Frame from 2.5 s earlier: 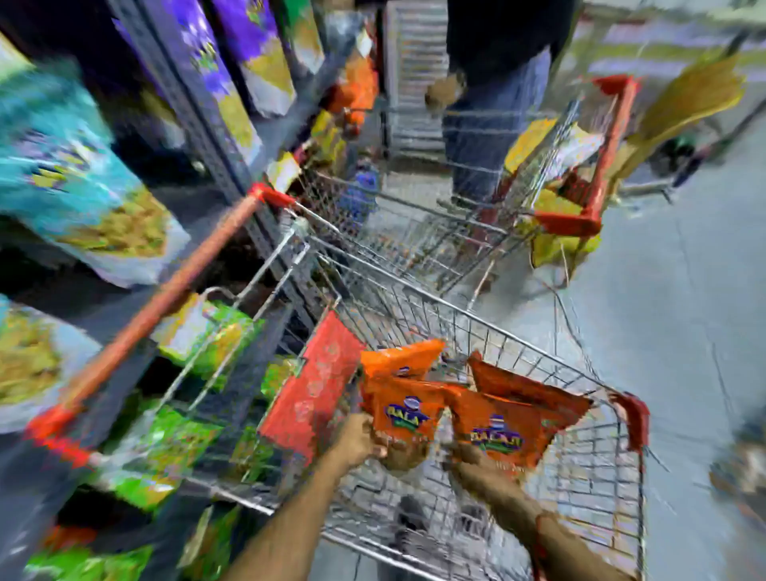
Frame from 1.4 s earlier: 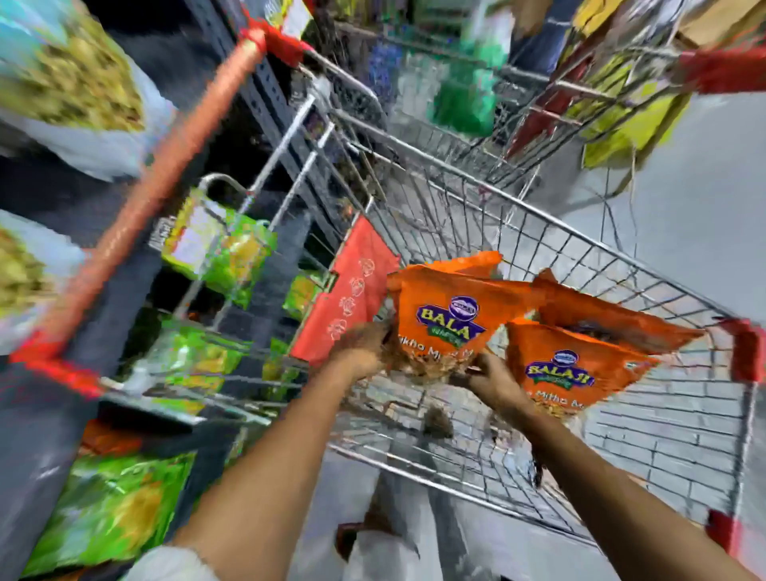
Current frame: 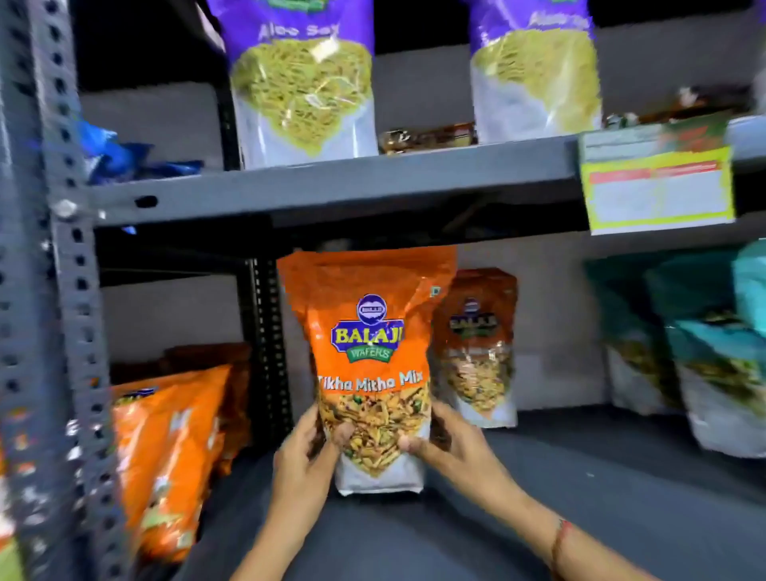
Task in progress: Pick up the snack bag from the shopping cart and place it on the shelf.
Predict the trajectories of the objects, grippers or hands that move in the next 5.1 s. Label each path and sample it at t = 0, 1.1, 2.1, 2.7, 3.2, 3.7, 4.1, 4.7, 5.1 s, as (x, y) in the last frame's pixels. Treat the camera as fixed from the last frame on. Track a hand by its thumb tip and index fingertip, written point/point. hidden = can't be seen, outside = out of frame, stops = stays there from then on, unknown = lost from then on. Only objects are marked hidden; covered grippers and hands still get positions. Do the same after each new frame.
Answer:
orange Balaji snack bag: (371, 371) (351, 380) hidden hidden hidden hidden (353, 383) stops
orange Balaji snack bag: hidden hidden hidden hidden hidden hidden outside (543, 360) (516, 367)
left hand: (355, 422)/(349, 401) (359, 408)/(332, 378) unknown
right hand: (394, 435)/(401, 397) (424, 391)/(451, 356) unknown

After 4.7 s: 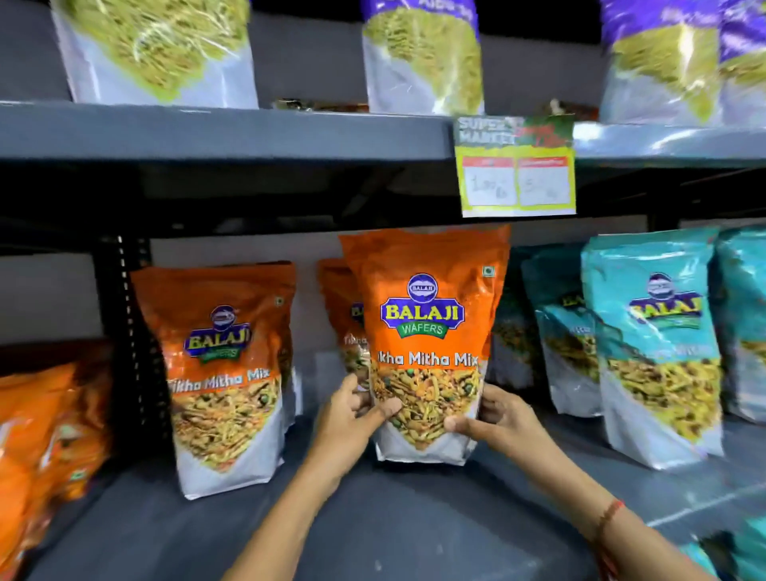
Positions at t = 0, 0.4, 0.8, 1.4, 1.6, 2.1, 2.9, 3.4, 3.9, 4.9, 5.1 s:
orange Balaji snack bag: (425, 345) (404, 353) (410, 356) (430, 357) stops
orange Balaji snack bag: outside outside outside outside outside outside outside outside outside (343, 386) (339, 396)
left hand: (400, 405)/(384, 375) (392, 401)/(368, 384) (402, 399)/(368, 379) (723, 419)/(679, 368) outside unknown
right hand: (446, 427)/(446, 398) (430, 418)/(425, 395) (436, 407)/(438, 380) outside outside unknown

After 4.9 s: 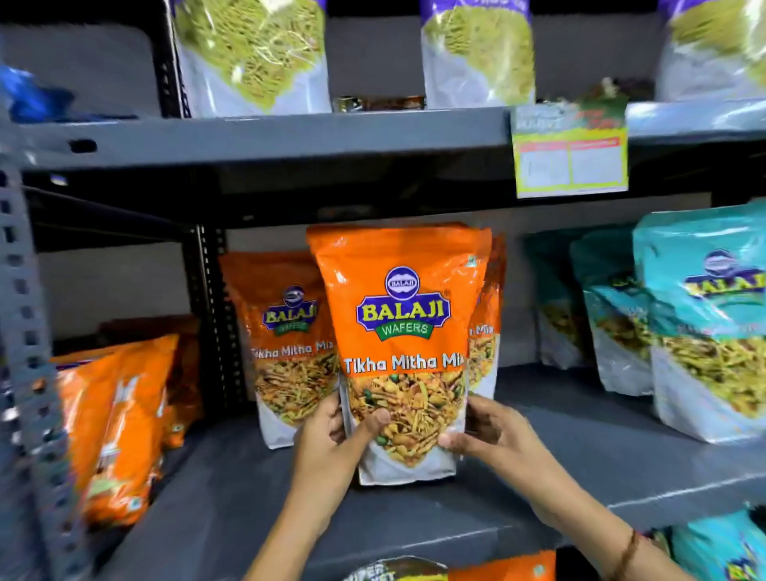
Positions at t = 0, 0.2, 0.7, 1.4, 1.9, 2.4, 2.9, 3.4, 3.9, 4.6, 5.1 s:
orange Balaji snack bag: (403, 353) (399, 363) (395, 365) hidden hidden hidden hidden hidden (394, 365) stops
orange Balaji snack bag: hidden hidden hidden hidden hidden hidden hidden hidden outside (630, 337) (617, 338)
left hand: (388, 423)/(378, 397) (389, 414)/(374, 396) (391, 417)/(359, 386) outside unknown
right hand: (442, 442)/(437, 414) (437, 436)/(430, 406) (437, 434)/(437, 391) outside unknown

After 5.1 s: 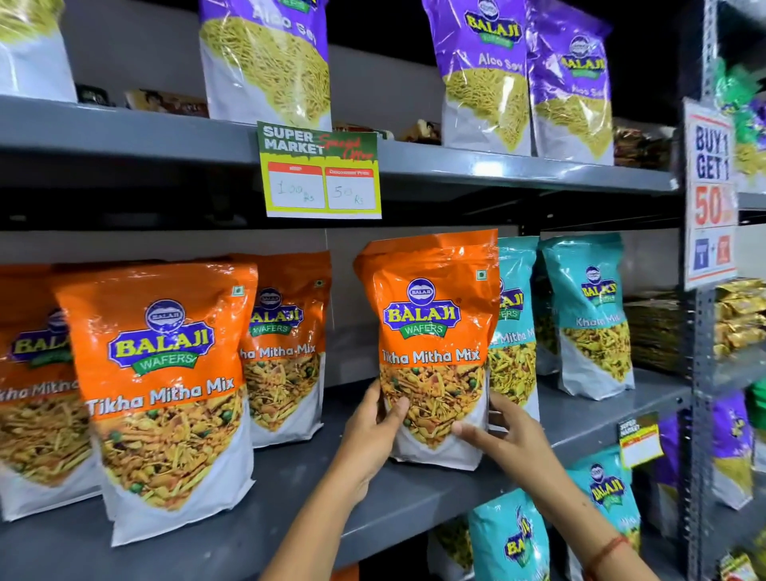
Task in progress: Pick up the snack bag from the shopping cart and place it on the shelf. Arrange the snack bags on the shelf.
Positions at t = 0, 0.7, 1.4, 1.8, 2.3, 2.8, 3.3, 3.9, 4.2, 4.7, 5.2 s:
orange Balaji snack bag: (38, 393) (38, 393) (90, 378) (104, 377) (90, 379) (73, 383) (118, 377) stops
orange Balaji snack bag: (168, 401) (168, 401) (168, 401) (168, 401) (168, 401) (168, 401) (177, 387) (171, 383) (43, 411) outside outside
left hand: (407, 397)/(399, 373) outside outside/(28, 446) (4, 437)/(58, 441) outside/(30, 440) outside (121, 437)/(117, 402) (138, 494)/(120, 422) outside outside outside
right hand: (455, 429)/(461, 400) (113, 388)/(173, 315) (4, 478)/(45, 457) outside/(44, 458) outside/(35, 464) outside/(58, 442) (157, 414)/(221, 356) (159, 528)/(207, 429) outside/(119, 473) outside/(71, 510) outside/(94, 446)

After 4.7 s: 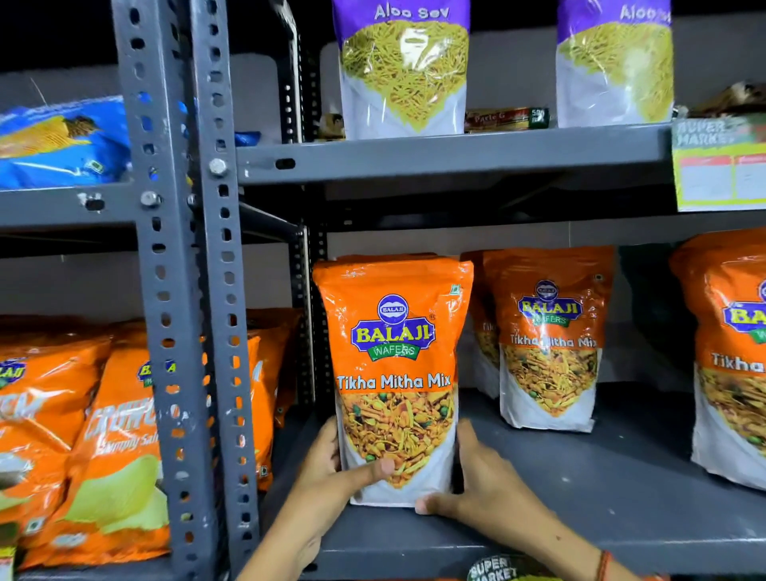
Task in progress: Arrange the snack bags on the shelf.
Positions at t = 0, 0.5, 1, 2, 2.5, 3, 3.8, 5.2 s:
orange Balaji snack bag: (551, 339) (551, 339) (569, 334) (554, 337) (579, 347) (618, 345) (618, 345) hidden
orange Balaji snack bag: (730, 357) (730, 357) (730, 357) (730, 357) (730, 357) (730, 357) (639, 343) (606, 370)
left hand: (400, 480)/(372, 416) (402, 459)/(345, 398) (591, 394)/(528, 343) (571, 419)/(508, 389) (569, 403)/(499, 374) (765, 458)/(684, 395) (717, 479)/(622, 410) (656, 526)/(522, 434)
right hand: (412, 505)/(439, 444) (426, 504)/(452, 399) (572, 395)/(617, 351) (562, 433)/(557, 379) (580, 404)/(603, 361) outside (727, 484)/(716, 437) (691, 495)/(687, 419)

